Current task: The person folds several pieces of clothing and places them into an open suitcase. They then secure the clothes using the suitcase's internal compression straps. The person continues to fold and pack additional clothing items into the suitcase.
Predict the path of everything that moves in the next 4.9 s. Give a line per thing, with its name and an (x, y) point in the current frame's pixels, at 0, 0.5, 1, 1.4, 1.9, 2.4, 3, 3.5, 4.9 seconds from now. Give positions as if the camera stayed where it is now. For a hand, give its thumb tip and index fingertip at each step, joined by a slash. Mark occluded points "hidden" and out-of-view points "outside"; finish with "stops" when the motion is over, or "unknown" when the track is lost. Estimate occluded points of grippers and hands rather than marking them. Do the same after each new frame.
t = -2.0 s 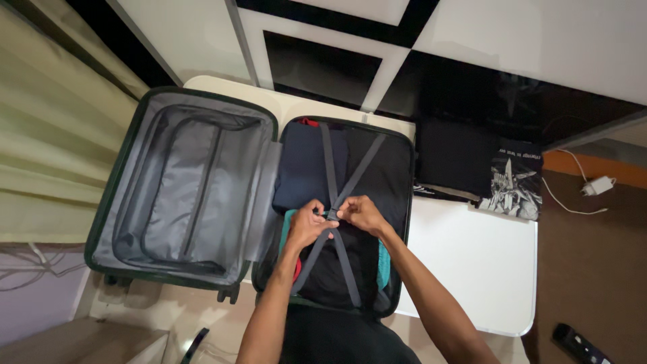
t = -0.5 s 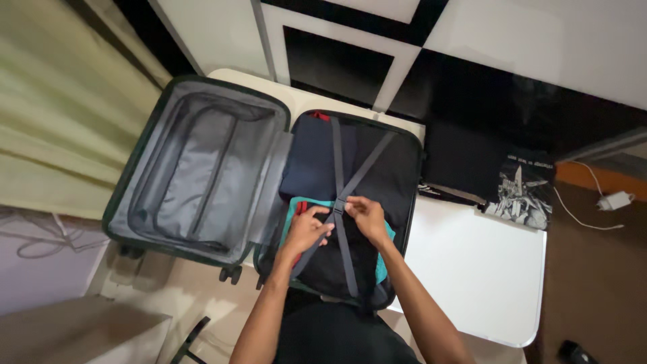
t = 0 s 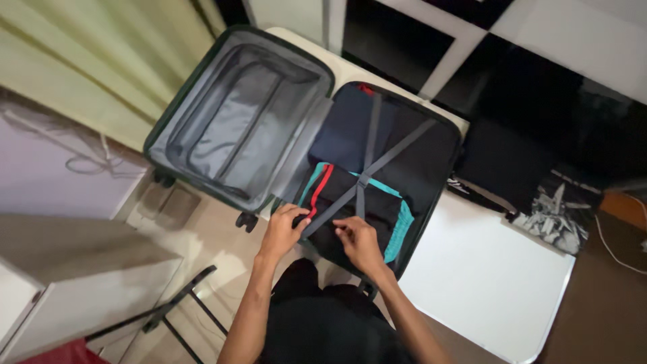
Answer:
gray compression straps with buckle: (362, 181) (363, 184) (353, 189) (352, 191) (355, 190) stops
left hand: (309, 220)/(307, 209) (312, 219)/(302, 217) (305, 229)/(318, 223) (298, 235)/(319, 227) (296, 237)/(322, 228) (309, 229)/(313, 223) (361, 257)/(350, 254) (352, 257)/(342, 259) (351, 252)/(342, 253)
right hand: (339, 231)/(339, 222) (328, 216)/(334, 224) (314, 243)/(316, 229) (310, 245)/(317, 231) (313, 245)/(321, 230) (359, 258)/(361, 245) (358, 264)/(372, 264) (358, 270)/(370, 271) (356, 275)/(365, 265)

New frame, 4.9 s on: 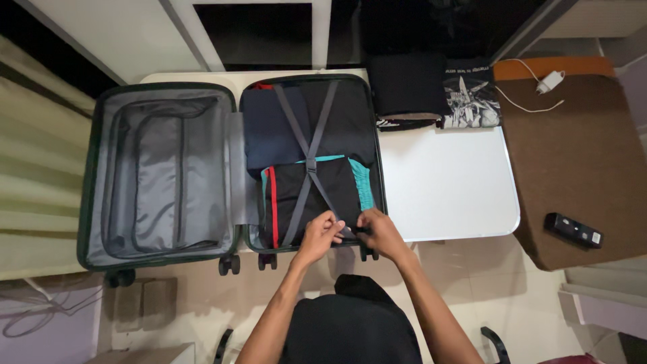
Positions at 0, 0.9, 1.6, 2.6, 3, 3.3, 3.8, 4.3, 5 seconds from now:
gray compression straps with buckle: (311, 166) (311, 167) (313, 164) (313, 164) (313, 164) (313, 158) (311, 157) (318, 149) (318, 149)
left hand: (342, 222)/(335, 228) (327, 236)/(328, 228) (347, 233)/(347, 208) (312, 199)/(295, 172) (306, 180)/(295, 163) (315, 155)/(308, 157) (307, 155)/(301, 154) (302, 153)/(290, 135) (285, 93)/(271, 81)
right hand: (358, 237)/(360, 224) (348, 242)/(352, 242) (354, 214)/(363, 207) (325, 191)/(340, 164) (323, 177)/(329, 156) (329, 172)/(328, 156) (326, 167)/(325, 155) (327, 149)/(328, 135) (293, 88)/(292, 78)

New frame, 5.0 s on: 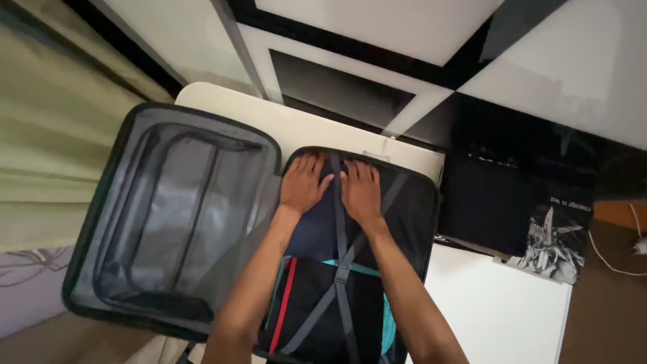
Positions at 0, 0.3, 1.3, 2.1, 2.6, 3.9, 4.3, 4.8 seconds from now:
left hand: (332, 175)/(322, 154) (329, 167)/(320, 156) (391, 186)/(393, 170) (393, 178)/(389, 176) (384, 183)/(386, 174) (382, 190)/(385, 165) (379, 192)/(385, 169) (367, 207)/(366, 185)
right hand: (343, 174)/(346, 161) (344, 174)/(348, 160) (408, 188)/(414, 175) (383, 201)/(396, 176) (386, 203)/(398, 177) (382, 202)/(411, 175) (382, 199)/(407, 175) (381, 232)/(405, 210)

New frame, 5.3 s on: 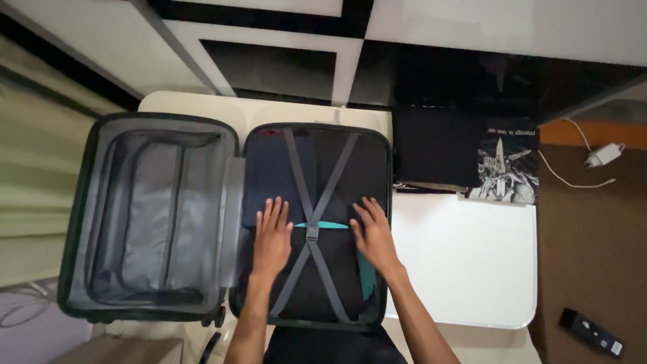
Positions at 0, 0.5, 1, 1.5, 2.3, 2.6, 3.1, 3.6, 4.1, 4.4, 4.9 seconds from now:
gray compression straps with buckle: (312, 232) (312, 232) (312, 229) (311, 226) (318, 213) (315, 218) (309, 234) (311, 233) (315, 228) (312, 229) (310, 234)
left hand: (292, 223)/(286, 202) (287, 223)/(277, 201) (270, 293)/(254, 271) (264, 307)/(254, 272) (284, 266)/(283, 245) (288, 270)/(281, 246) (274, 300)/(272, 289) (293, 308)/(291, 299) (337, 302)/(335, 299) (333, 308)/(325, 306) (259, 314)/(265, 299)
right hand: (353, 222)/(356, 205) (327, 237)/(331, 219) (318, 250)/(326, 242) (315, 242)/(323, 234) (318, 206)/(321, 210) (315, 214)/(322, 212) (332, 303)/(342, 295) (346, 315)/(353, 310) (349, 306)/(354, 304) (350, 306)/(356, 304) (314, 305)/(318, 297)

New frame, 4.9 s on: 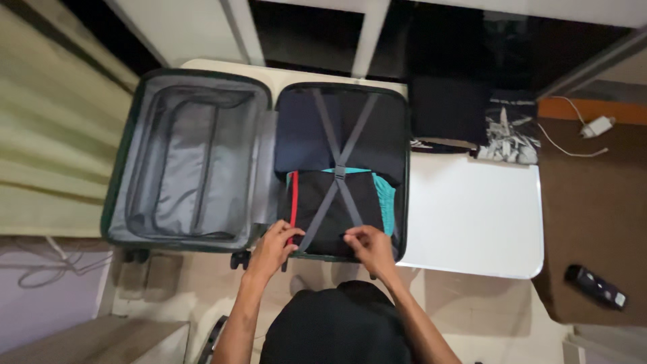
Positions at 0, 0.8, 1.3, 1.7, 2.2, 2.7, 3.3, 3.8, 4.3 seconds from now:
left hand: (295, 250)/(301, 233) (285, 249)/(294, 227) (308, 232)/(305, 213) (319, 208)/(317, 192) (327, 157)/(314, 133) (314, 112)/(302, 90) (294, 180)/(285, 158) (297, 158)/(285, 141) (314, 157)/(294, 138)
right hand: (347, 238)/(349, 232) (318, 216)/(320, 226) (346, 185)/(346, 186) (338, 174)/(347, 174) (355, 143)/(362, 144) (317, 120)/(327, 94) (282, 113)/(281, 102) (281, 116)/(282, 105) (295, 132)/(290, 111)

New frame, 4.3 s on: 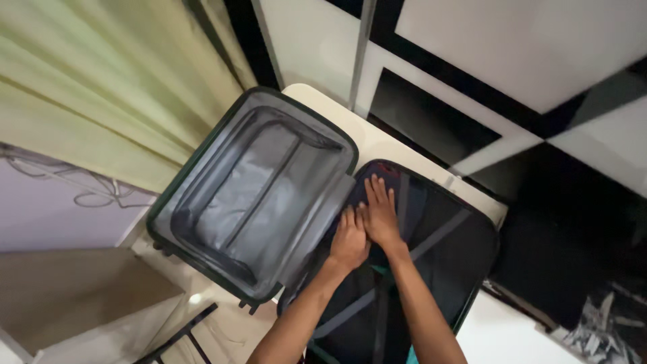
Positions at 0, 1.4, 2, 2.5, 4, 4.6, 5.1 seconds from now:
folded plain black shirt: (549, 263) (549, 263) (549, 263) (549, 263) (535, 256) (548, 263) (533, 275)
left hand: (367, 238)/(358, 208) (373, 354)/(374, 319) outside/(422, 353) (502, 363)/(504, 339) (511, 285)/(530, 273) (525, 281)/(552, 266) (524, 319)/(524, 284)
right hand: (362, 204)/(367, 182) outside outside outside (540, 293)/(526, 288) (594, 329)/(540, 304) (575, 329)/(525, 307)

